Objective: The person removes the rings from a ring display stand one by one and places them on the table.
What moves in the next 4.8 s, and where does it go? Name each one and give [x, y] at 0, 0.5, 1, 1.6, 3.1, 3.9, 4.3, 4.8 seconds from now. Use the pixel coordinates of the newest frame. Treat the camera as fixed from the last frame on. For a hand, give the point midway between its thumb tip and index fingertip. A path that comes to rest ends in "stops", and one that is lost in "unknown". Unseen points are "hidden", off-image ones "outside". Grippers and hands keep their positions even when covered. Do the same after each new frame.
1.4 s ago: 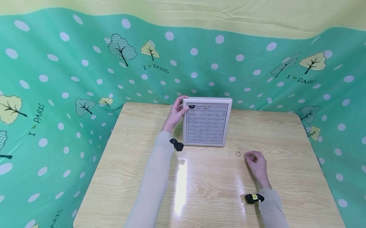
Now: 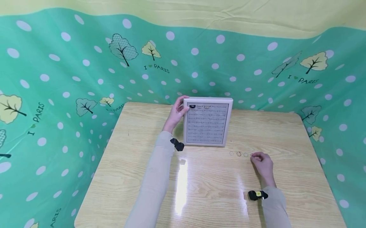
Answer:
gold ring: [206, 107] [206, 107] [206, 107] [206, 107] [206, 107] [206, 109] [205, 111] [206, 115]
right hand: [252, 157] [248, 148] [237, 139] [228, 127] [203, 109] [205, 109] [204, 111] [205, 115]

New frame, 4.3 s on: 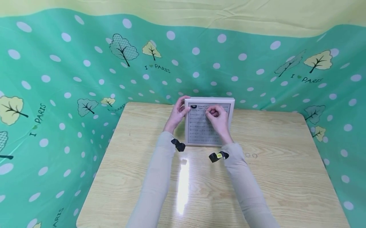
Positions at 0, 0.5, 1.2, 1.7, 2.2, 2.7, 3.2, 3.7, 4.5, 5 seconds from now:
gold ring: [206, 111] [207, 115] [212, 122] [216, 130] [221, 137] [228, 144] [231, 150] [232, 156] stops
right hand: [206, 111] [206, 115] [211, 122] [215, 130] [220, 139] [227, 145] [232, 151] [233, 159] [234, 162] [233, 162]

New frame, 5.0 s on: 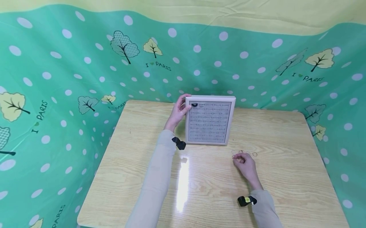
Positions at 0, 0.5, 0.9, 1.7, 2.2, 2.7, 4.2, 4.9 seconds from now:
silver ring: [201, 106] [201, 106] [201, 106] [201, 106] [201, 106] [201, 106] [200, 109] [207, 121]
right hand: [234, 160] [233, 152] [231, 144] [216, 131] [209, 119] [204, 108] [199, 112] [205, 124]

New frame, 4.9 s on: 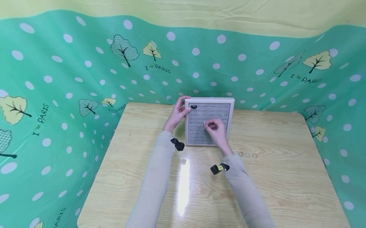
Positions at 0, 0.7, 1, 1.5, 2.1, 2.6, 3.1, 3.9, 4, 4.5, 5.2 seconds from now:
silver ring: [206, 123] [213, 135] [216, 140] [222, 146] [232, 152] [239, 156] [240, 159] [240, 159] hidden hidden hidden
right hand: [204, 126] [211, 138] [214, 141] [221, 147] [232, 154] [239, 159] [240, 163] [240, 162] [239, 159] [224, 147] [215, 129]

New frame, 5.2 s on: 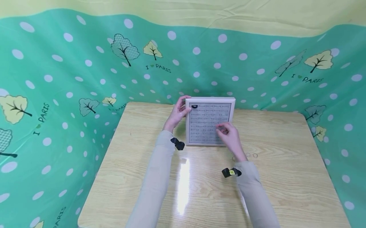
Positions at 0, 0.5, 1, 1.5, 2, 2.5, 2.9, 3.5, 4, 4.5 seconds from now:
thick black ring: [194, 106] [194, 106] [194, 106] [194, 106] [194, 107] [198, 109] [206, 115] [221, 126] [232, 140] [240, 150]
right hand: [215, 129] [208, 116] [201, 109] [192, 109] [193, 109] [196, 112] [204, 118] [220, 130] [232, 143] [240, 154]

